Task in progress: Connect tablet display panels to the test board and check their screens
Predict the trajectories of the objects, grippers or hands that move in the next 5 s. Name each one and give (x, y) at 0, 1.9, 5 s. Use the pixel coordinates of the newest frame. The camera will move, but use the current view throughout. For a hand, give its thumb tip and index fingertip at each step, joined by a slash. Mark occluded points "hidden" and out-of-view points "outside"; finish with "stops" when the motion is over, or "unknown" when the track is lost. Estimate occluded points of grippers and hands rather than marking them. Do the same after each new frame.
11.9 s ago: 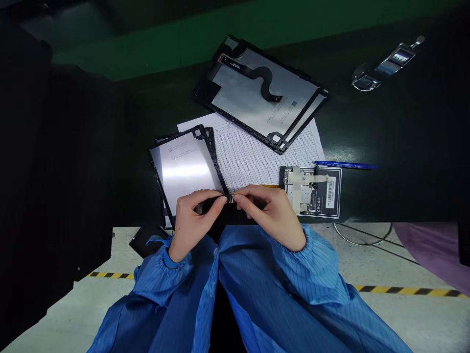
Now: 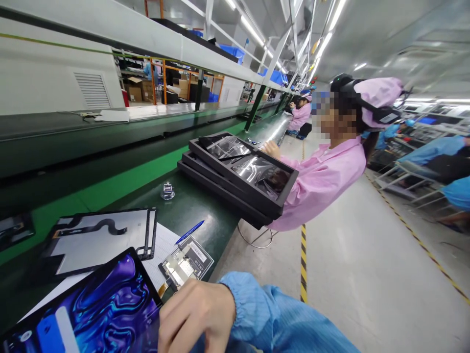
right hand: outside (163, 228)/(139, 237) unknown

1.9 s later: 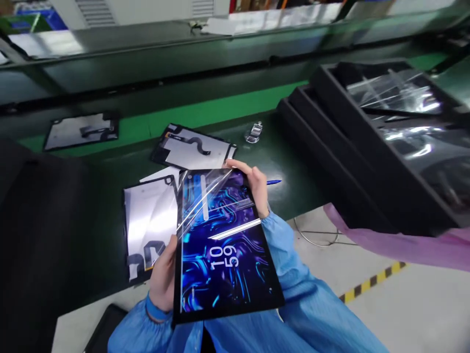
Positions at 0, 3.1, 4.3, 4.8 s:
tablet display panel: (222, 245) hidden (214, 232) (211, 231)

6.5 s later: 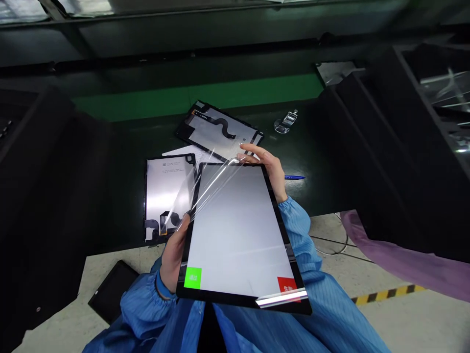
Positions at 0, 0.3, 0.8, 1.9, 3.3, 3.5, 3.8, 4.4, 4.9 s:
tablet display panel: (239, 233) (237, 230) (234, 227) (216, 204) (152, 177) (172, 260) (176, 221) (179, 216) (180, 215)
orange flex cable of the test board: hidden hidden hidden hidden hidden (217, 176) (227, 190) (223, 198) (226, 205)
left hand: (185, 223)/(180, 212) (188, 220)/(183, 207) (192, 214)/(199, 210) (179, 211)/(182, 206) (158, 215)/(152, 212) unknown
right hand: (262, 150)/(243, 147) (258, 151)/(241, 147) (263, 150)/(242, 145) (245, 209)/(234, 204) (214, 213)/(208, 200) (210, 204)/(198, 204) (199, 201)/(197, 203) (225, 208)/(218, 203) (215, 206)/(216, 209)

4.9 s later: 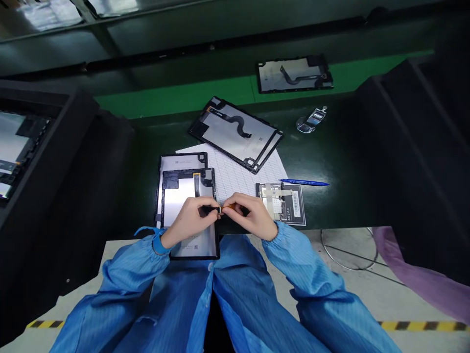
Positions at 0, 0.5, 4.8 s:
left hand: (215, 211)/(220, 215) (196, 241)/(201, 220) unknown
right hand: (224, 208)/(225, 211) (228, 176)/(221, 180) (341, 87)/(347, 89)

